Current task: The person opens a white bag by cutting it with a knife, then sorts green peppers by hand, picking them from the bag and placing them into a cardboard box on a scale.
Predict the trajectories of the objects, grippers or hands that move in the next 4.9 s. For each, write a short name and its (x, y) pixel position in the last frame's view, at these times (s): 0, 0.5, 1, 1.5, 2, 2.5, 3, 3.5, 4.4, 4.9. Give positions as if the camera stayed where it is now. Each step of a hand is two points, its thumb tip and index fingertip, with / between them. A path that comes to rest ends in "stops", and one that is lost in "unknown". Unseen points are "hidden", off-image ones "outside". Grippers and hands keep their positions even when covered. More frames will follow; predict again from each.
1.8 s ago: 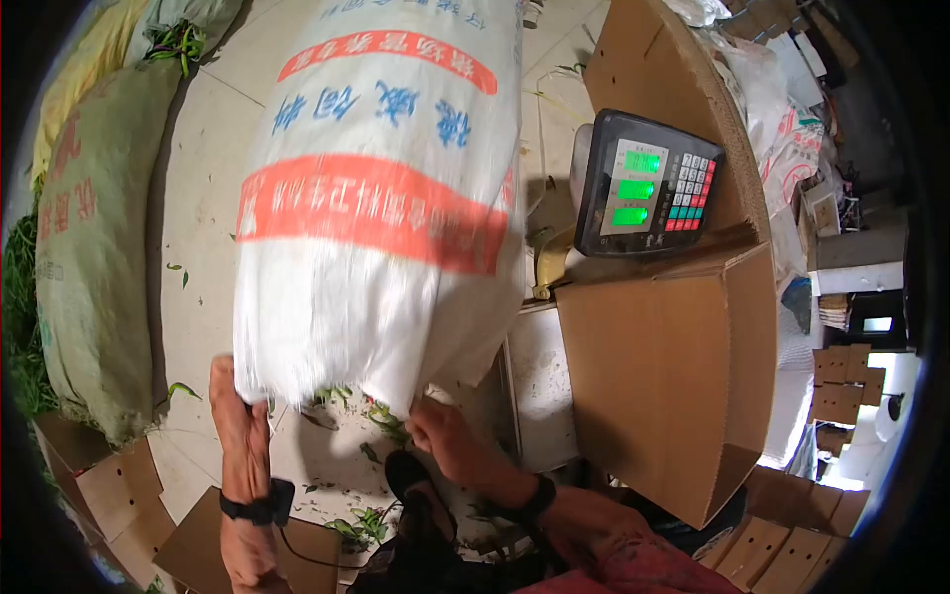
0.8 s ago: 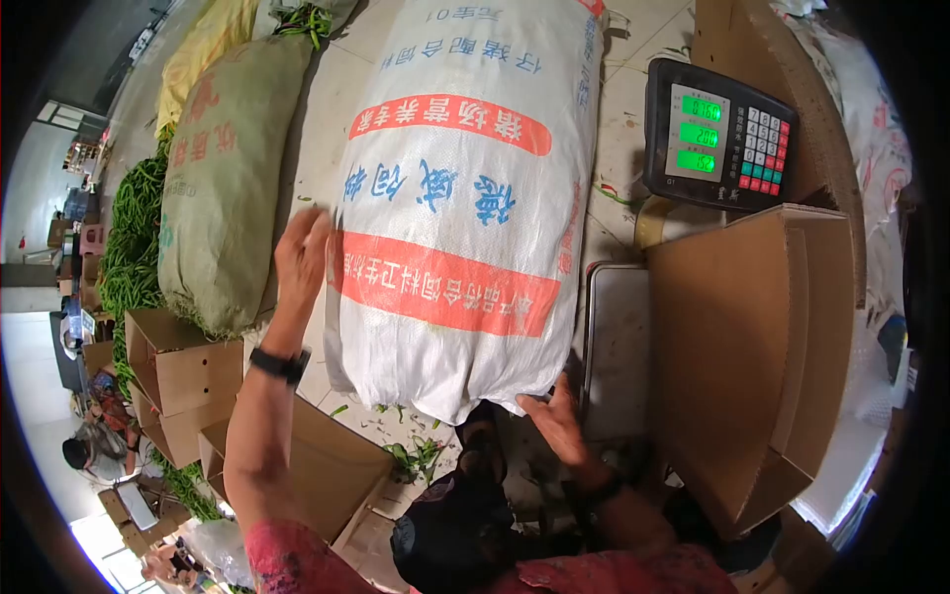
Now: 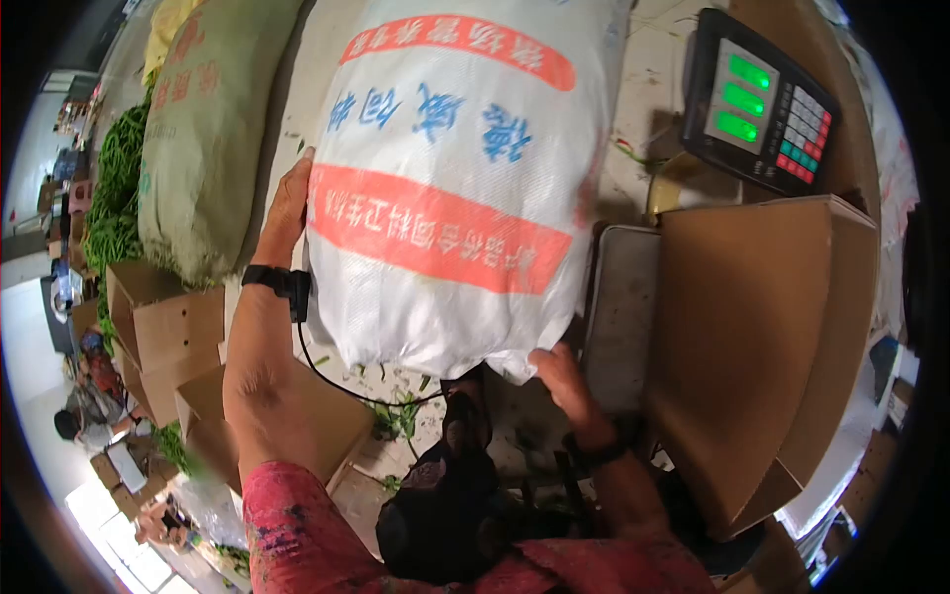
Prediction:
white woven sack with red and blue print: (453, 163) (449, 178) (380, 117) (429, 184) (389, 201) (369, 225) (384, 191) stops
knife: hidden hidden hidden hidden hidden hidden hidden (820, 456) (826, 371) (775, 490)
left hand: (311, 152)/(333, 159) (343, 320)/(307, 278) (193, 201)/(205, 200) (308, 385)/(301, 370) (238, 333)/(241, 328) (260, 351)/(251, 336) outside/(607, 579) (704, 570)/(755, 541) (705, 544)/(725, 533) outside
right hand: (536, 355)/(533, 353) (527, 348)/(521, 334) (344, 321)/(337, 316) (516, 373)/(509, 359) (435, 398)/(435, 392) (444, 413)/(440, 393) outside (725, 445)/(727, 437) (722, 318)/(727, 315) (768, 387)/(765, 379)

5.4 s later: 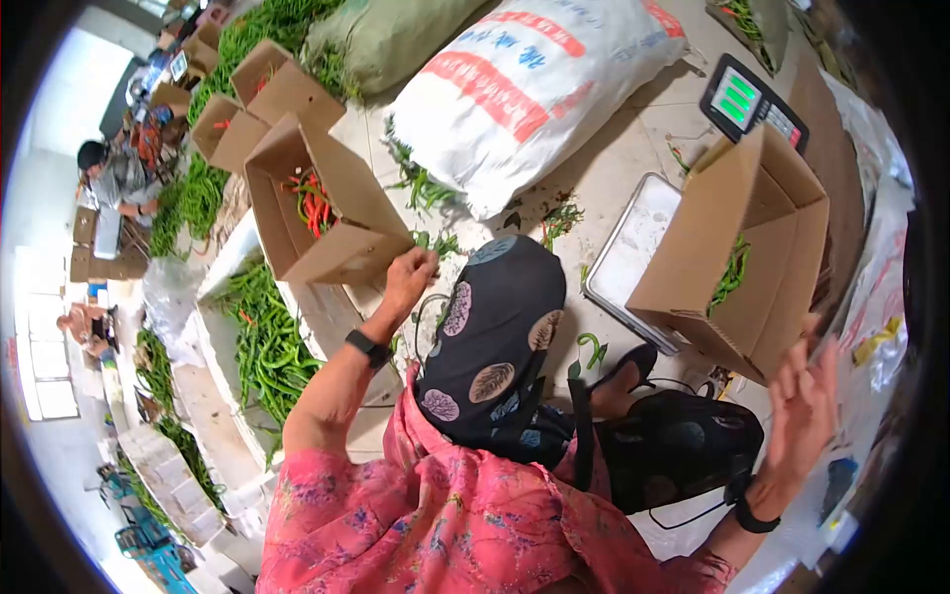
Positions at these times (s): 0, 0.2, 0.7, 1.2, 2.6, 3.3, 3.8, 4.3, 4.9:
white woven sack with red and blue print: (534, 82) (534, 82) (534, 82) (534, 82) (534, 82) (534, 82) (534, 82) (505, 98) (488, 85)
knife: (661, 241) (568, 211) (393, 146) (418, 150) (415, 165) (418, 168) (410, 155) (356, 125) (431, 95)
left hand: (433, 262)/(436, 264) (433, 231)/(437, 223) (459, 196)/(462, 196) (471, 195)/(472, 195) (468, 210)/(478, 209) (464, 213)/(475, 216) (423, 203)/(422, 194) (414, 163)/(413, 153) (424, 154)/(426, 145)
right hand: (809, 363)/(807, 322) (639, 277)/(616, 281) (505, 222)/(506, 235) (504, 203)/(509, 207) (487, 198)/(496, 191) (504, 199)/(500, 194) (471, 183)/(485, 181) (445, 163)/(449, 156) (459, 136)/(463, 132)

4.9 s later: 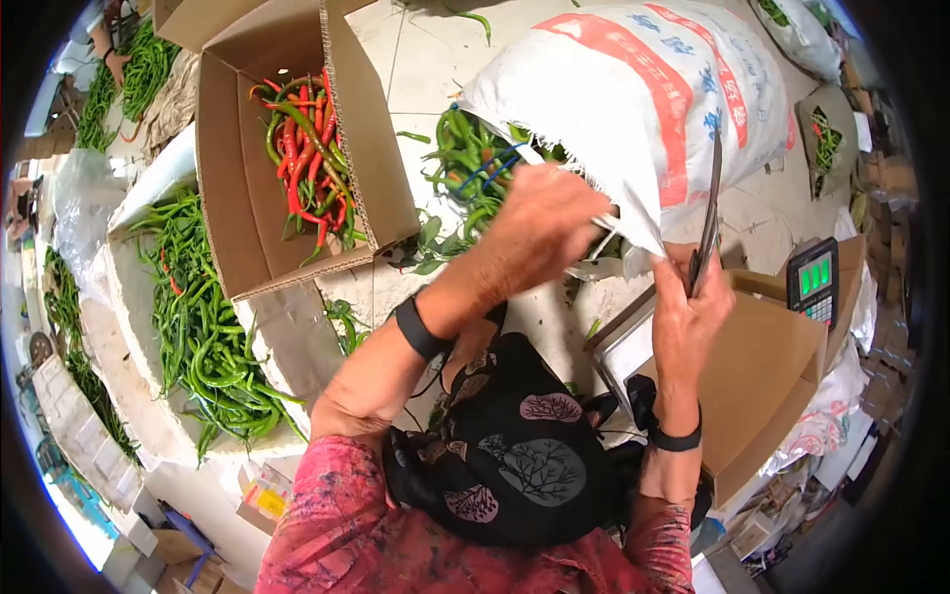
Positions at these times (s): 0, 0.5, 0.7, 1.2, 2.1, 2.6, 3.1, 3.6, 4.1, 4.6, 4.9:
white woven sack with red and blue print: (646, 111) (657, 124) (657, 120) (662, 129) (754, 183) (780, 173) (772, 190) (761, 194) (757, 198) (766, 204) (799, 242)
knife: (710, 215) (693, 259) (716, 221) (675, 214) (634, 95) (711, 92) (750, 101) (579, 244) (609, 250) (516, 315) (694, 276)
blue string: (484, 172) (484, 172) (484, 172) (459, 296) hidden hidden hidden hidden hidden hidden hidden
left hand: (577, 220)/(590, 211) (511, 253)/(521, 222) (475, 190)/(462, 163) (456, 317)/(458, 307) (634, 137)/(618, 112) (713, 111)/(699, 87) (742, 93)/(748, 97) (555, 241)/(576, 233) (583, 257)/(603, 237) (480, 325)/(529, 313) (691, 311)/(676, 273)
right hand: (660, 254)/(668, 253) (644, 288)/(651, 293) (658, 256)/(661, 259) (635, 250)/(641, 249) (613, 284)/(563, 266) (688, 191)/(655, 148) (685, 243)/(634, 211) (668, 268)/(644, 235) (680, 274)/(668, 238) (711, 307)/(713, 279) (792, 314)/(770, 275)

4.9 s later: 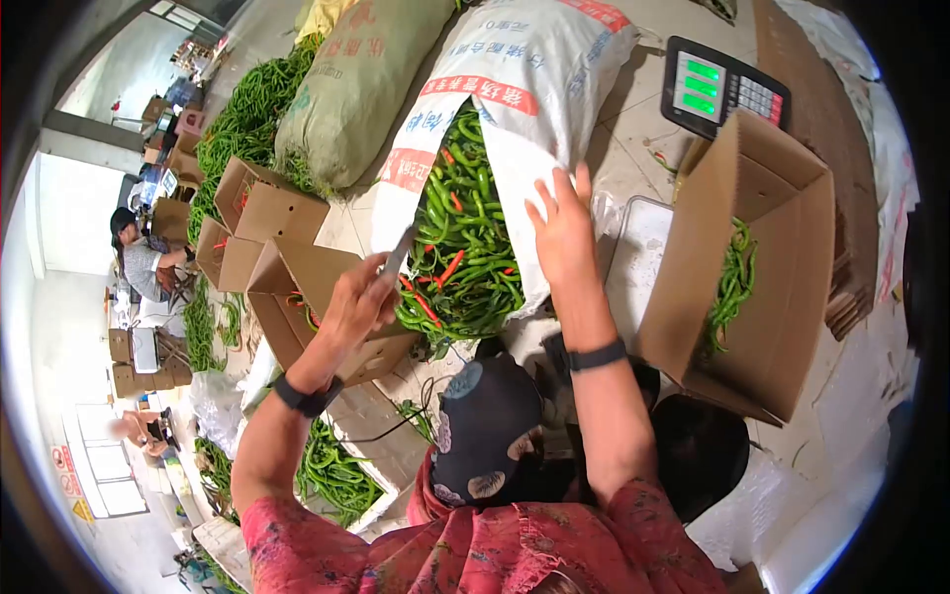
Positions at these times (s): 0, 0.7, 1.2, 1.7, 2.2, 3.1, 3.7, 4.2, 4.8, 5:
white woven sack with red and blue print: (505, 134) (490, 110) (514, 77) (514, 84) (507, 92) (544, 160) stops
knife: (395, 260) (440, 75) (509, 12) (511, 34) (478, 88) (600, 165) (785, 386) (762, 297) hidden hidden
left hand: (391, 279)/(398, 264) (430, 80)/(435, 64) (492, 14)/(503, 12) (500, 28)/(502, 36) (464, 86)/(482, 89) (633, 194)/(642, 161) (528, 302)/(529, 281) (431, 372)/(437, 373) (418, 421)/(424, 413) (439, 401)/(443, 388)
right hand: (560, 177)/(558, 167) (475, 108)/(493, 106) (485, 92)/(492, 93) (487, 96)/(492, 95) (503, 99)/(507, 96) (648, 302)/(652, 276) (781, 405)/(784, 394) (759, 339)/(770, 331) (806, 377)/(807, 363) (845, 446)/(848, 420)

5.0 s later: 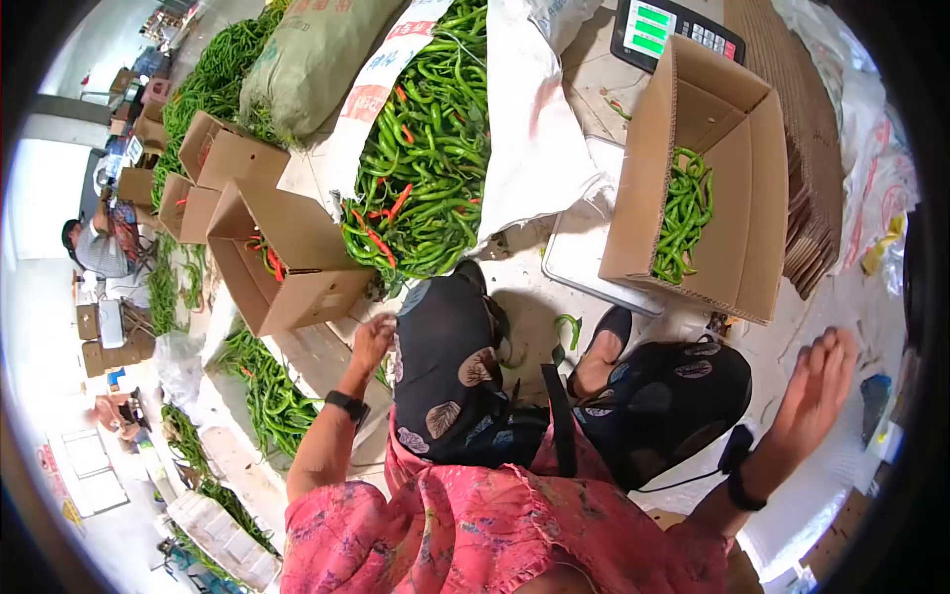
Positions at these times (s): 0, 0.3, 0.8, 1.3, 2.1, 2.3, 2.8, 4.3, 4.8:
white woven sack with red and blue print: (460, 119) (460, 119) (454, 123) (442, 114) (397, 138) stops
bunch of green peppers: hidden hidden hidden hidden (352, 237) (361, 246) (349, 251) (344, 248) (392, 255)
bunch of red and orange peppers: hidden hidden hidden (380, 247) (380, 247) (380, 247) (358, 256) (331, 239) (434, 230)
left hand: (389, 327)/(395, 316) (470, 236)/(463, 210) (405, 188)/(405, 166) (339, 171)/(336, 167) (340, 242)/(337, 237) (371, 253)/(367, 256) (370, 264)/(372, 262) (358, 319)/(348, 258) (414, 335)/(401, 301)
right hand: (827, 352)/(824, 328) (481, 218)/(519, 186) (549, 179)/(546, 184) (530, 159)/(522, 165) (510, 226)/(512, 231) (509, 258)/(505, 263) (489, 236)/(490, 236) (378, 337)/(390, 336) (391, 243)/(421, 200)

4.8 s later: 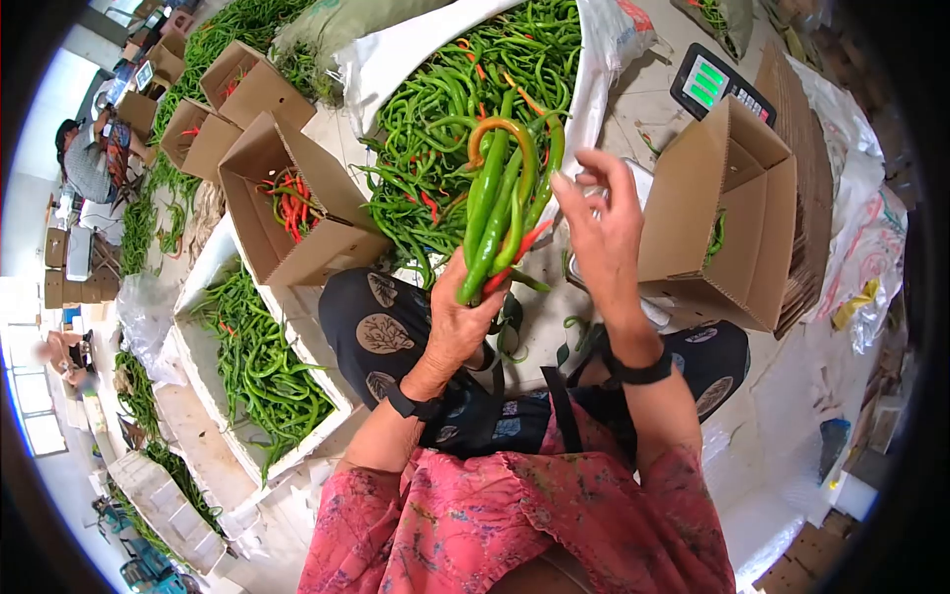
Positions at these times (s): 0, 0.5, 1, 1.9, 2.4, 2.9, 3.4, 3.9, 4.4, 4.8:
bunch of green peppers: (497, 208) (470, 219) (456, 222) (448, 239) (439, 240) (435, 229) (494, 243) (570, 260) (602, 271) (618, 305)
bunch of red and orange peppers: (517, 200) (477, 250) (582, 169) (582, 171) (288, 163) (295, 198) stops
long green pepper: hidden hidden hidden hidden hidden hidden hidden (547, 255) (552, 278) (546, 243)
left hand: (506, 291)/(501, 253) (499, 286)/(483, 250) (482, 279)/(472, 245) (453, 253)/(454, 241) (450, 262)/(455, 244) (437, 278)/(441, 244) (495, 305)/(482, 239) (543, 326)/(524, 258) (538, 310)/(535, 292) (537, 294)/(547, 279)
right hand: (545, 186)/(569, 159) (651, 100)/(648, 104) (563, 163)/(555, 155) (529, 156)/(522, 156) (245, 127)/(255, 127) (529, 231)/(525, 233) (561, 235)/(534, 237) (558, 275)/(541, 253) (584, 296)/(576, 260) (620, 318)/(589, 295)

